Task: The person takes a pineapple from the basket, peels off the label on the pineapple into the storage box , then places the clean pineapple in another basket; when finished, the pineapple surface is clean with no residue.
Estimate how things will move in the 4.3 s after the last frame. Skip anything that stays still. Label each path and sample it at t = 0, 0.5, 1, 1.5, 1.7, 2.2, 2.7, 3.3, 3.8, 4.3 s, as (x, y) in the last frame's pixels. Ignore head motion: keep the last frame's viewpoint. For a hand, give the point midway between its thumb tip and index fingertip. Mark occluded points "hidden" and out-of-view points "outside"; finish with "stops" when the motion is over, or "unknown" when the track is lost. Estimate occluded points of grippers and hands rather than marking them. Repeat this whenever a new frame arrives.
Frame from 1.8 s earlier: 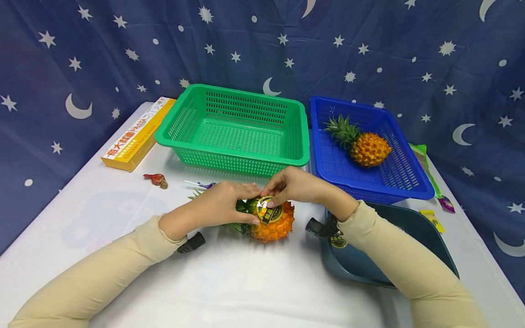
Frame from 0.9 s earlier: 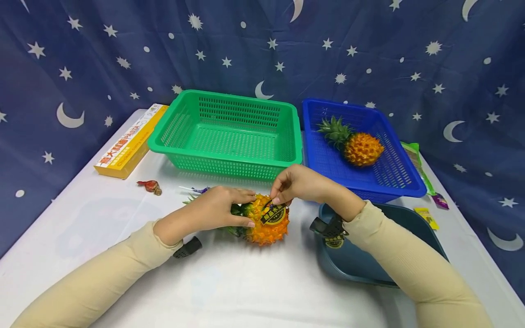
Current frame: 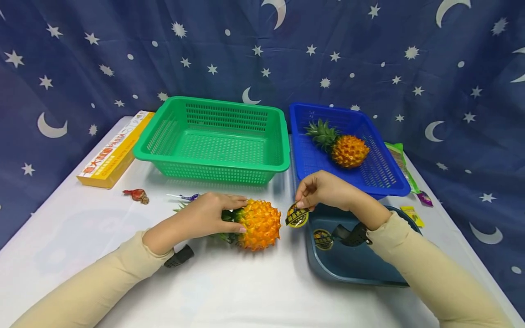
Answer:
round black and gold label: (297, 216) (327, 225) (343, 235) (348, 237) (349, 237) (349, 241) stops
right hand: (296, 205) (326, 215) (342, 226) (350, 229) (351, 230) (351, 234) (351, 236) (351, 235) (351, 229) (340, 214)

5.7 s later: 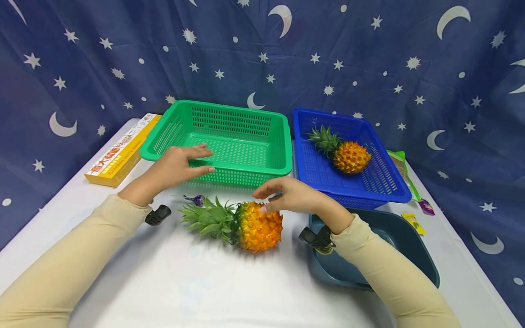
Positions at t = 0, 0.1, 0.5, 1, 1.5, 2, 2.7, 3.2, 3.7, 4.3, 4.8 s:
orange pineapple with green crown: (249, 226) (249, 226) (249, 226) (249, 225) (249, 226) (250, 223) (272, 203) (299, 162) (324, 138) (336, 145) (338, 152)
right hand: (255, 203) (251, 205) (248, 212) (248, 215) (248, 217) (249, 218) (274, 196) (302, 155) (328, 129) (339, 137) (341, 146)

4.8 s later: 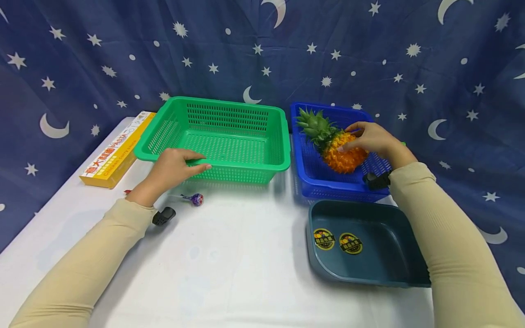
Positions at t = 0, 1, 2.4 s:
orange pineapple with green crown: (336, 147) (338, 157) (334, 165)

